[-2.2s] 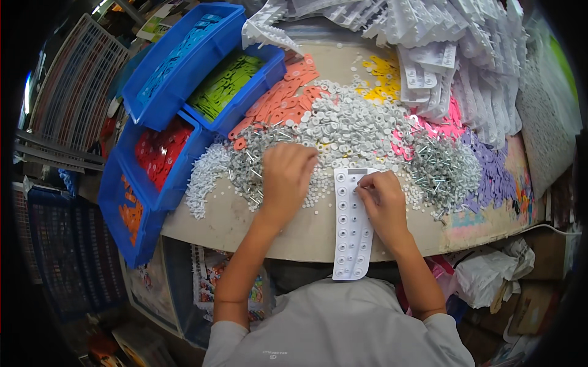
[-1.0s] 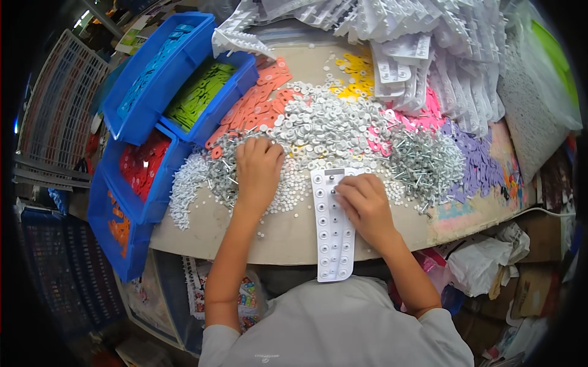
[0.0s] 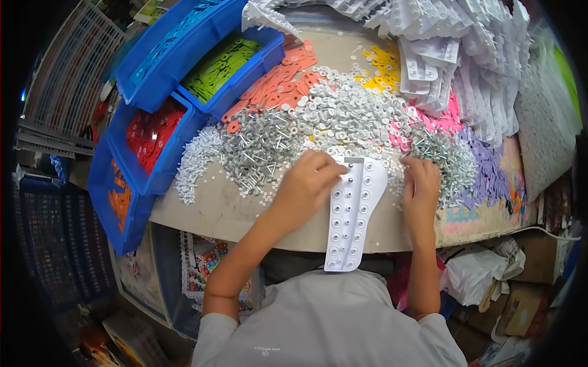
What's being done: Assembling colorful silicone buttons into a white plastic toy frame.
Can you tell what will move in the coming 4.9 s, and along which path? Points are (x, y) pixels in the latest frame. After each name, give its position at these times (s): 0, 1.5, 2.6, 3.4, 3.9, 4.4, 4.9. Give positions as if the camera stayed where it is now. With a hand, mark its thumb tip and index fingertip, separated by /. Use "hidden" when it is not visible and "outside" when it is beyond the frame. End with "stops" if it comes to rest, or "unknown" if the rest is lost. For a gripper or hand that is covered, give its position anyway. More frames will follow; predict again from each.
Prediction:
left hand: (333, 177)/(334, 170) (300, 136)/(301, 132) (348, 223)/(348, 216) (348, 227)/(349, 221) (286, 179)/(286, 172) (285, 159)/(281, 156) (313, 212)/(316, 195)
right hand: (407, 173)/(408, 163) (402, 190)/(403, 186) (383, 216)/(384, 211) (360, 233)/(364, 230) (352, 240)/(353, 237) (422, 202)/(424, 193) (423, 183)/(423, 177)

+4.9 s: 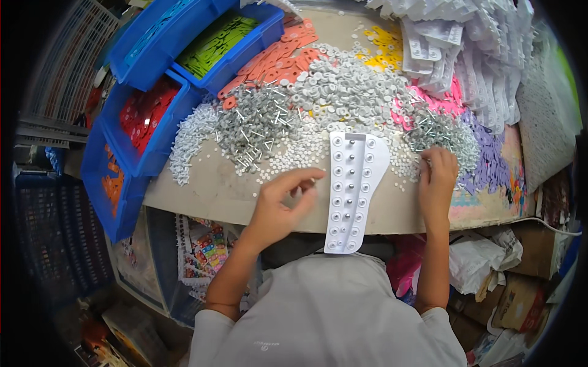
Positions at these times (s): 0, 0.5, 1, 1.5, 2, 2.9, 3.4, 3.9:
left hand: (311, 190)/(315, 172) (331, 216)/(331, 208) (338, 232)/(335, 228) (338, 239)/(336, 235) (334, 235)/(331, 230) (340, 253)/(342, 243) (324, 124)/(321, 119) (323, 121)/(320, 116)
right hand: (424, 164)/(425, 157) (355, 231)/(358, 226) (363, 229)/(363, 225) (378, 219)/(381, 216) (513, 208)/(510, 213) (384, 202)/(384, 187) (394, 139)/(395, 135) (389, 146)/(391, 143)

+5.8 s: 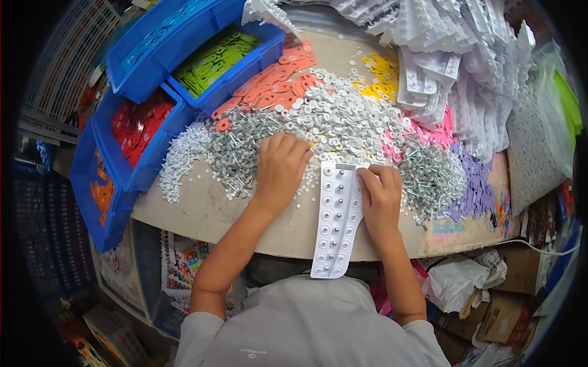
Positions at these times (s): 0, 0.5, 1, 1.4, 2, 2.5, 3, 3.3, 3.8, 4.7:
left hand: (309, 154)/(308, 149) (312, 155)/(314, 151) (318, 180)/(322, 174) (329, 185)/(330, 180) (307, 153)/(306, 149) (306, 158)/(308, 154) (311, 168)/(311, 161) (326, 201)/(327, 197) (328, 204)/(328, 197) (308, 159)/(308, 153)
right hand: (364, 179)/(364, 173) (394, 183)/(396, 177) (374, 191)/(375, 185) (363, 190)/(364, 185) (370, 190)/(371, 186) (388, 179)/(388, 171) (378, 166)/(377, 162) (379, 197)/(375, 192) (359, 203)/(359, 198) (374, 192)/(378, 181)

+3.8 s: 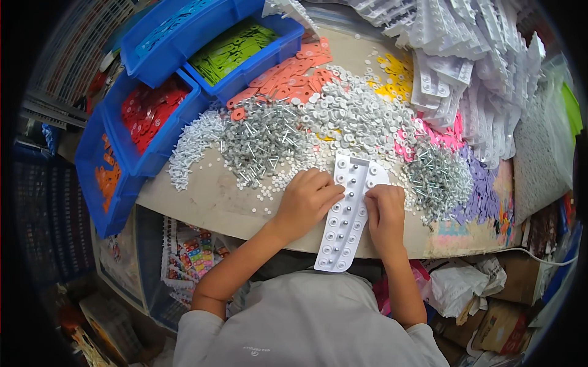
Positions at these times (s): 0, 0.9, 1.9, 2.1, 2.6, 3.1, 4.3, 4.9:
left hand: (339, 199)/(339, 191) (322, 153)/(323, 146) (324, 218)/(328, 211) (330, 211)/(329, 206) (331, 203)/(325, 200) (318, 144)/(316, 140) (331, 226)/(327, 222) (318, 187)/(315, 180)
right hand: (369, 200)/(370, 195) (384, 190)/(388, 179) (374, 211)/(375, 207) (361, 214)/(362, 210) (357, 210)/(361, 209) (390, 176)/(393, 173) (354, 226)/(357, 219) (383, 189)/(387, 184)

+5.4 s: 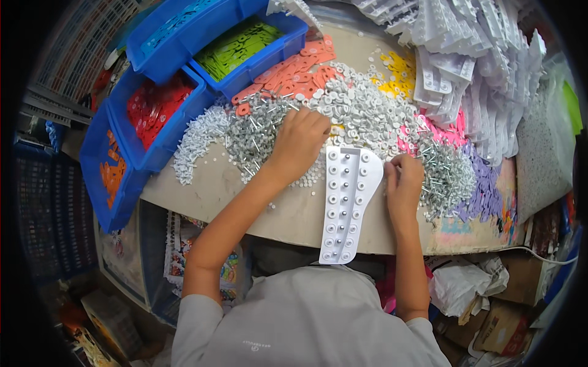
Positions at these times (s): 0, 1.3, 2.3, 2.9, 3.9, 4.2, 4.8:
left hand: (327, 136)/(326, 132) (321, 156)/(321, 148) (329, 128)/(329, 125) (325, 244)/(327, 239) (316, 211)/(314, 206) (315, 183)/(315, 179) (319, 123)/(321, 118)
right hand: (389, 169)/(394, 165) (355, 231)/(359, 227) (392, 159)/(396, 158) (361, 244)/(360, 241) (375, 232)/(378, 231) (364, 232)/(366, 228) (371, 218)/(375, 211)

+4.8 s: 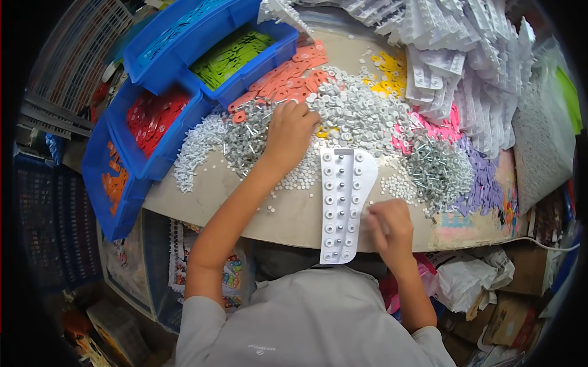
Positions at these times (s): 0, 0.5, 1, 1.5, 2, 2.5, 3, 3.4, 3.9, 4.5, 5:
white plastic toy xylophone frame: (343, 205) (343, 205) (343, 205) (343, 205) (343, 205) (343, 204) (353, 191) (341, 201) (348, 203) stops
red xylophone key: hidden hidden hidden hidden hidden hidden hidden hidden hidden (151, 110) (286, 143)
left hand: (314, 127)/(316, 122) (313, 130)/(313, 125) (326, 247)/(328, 241) (330, 261)/(330, 256) (326, 263)/(329, 255) (326, 231)/(321, 208) (338, 217)/(333, 193) (327, 224)/(324, 204) (132, 196)/(129, 187) (125, 164)/(123, 156) (127, 170)/(122, 167)
right hand: (370, 218)/(373, 211) (383, 156)/(384, 152) (380, 226)/(380, 221) (350, 259)/(351, 254) (350, 258)/(352, 254) (363, 232)/(363, 220) (375, 215)/(379, 205) (184, 149)/(178, 147) (182, 125)/(178, 120) (159, 117)/(152, 118) (289, 143)/(292, 134)

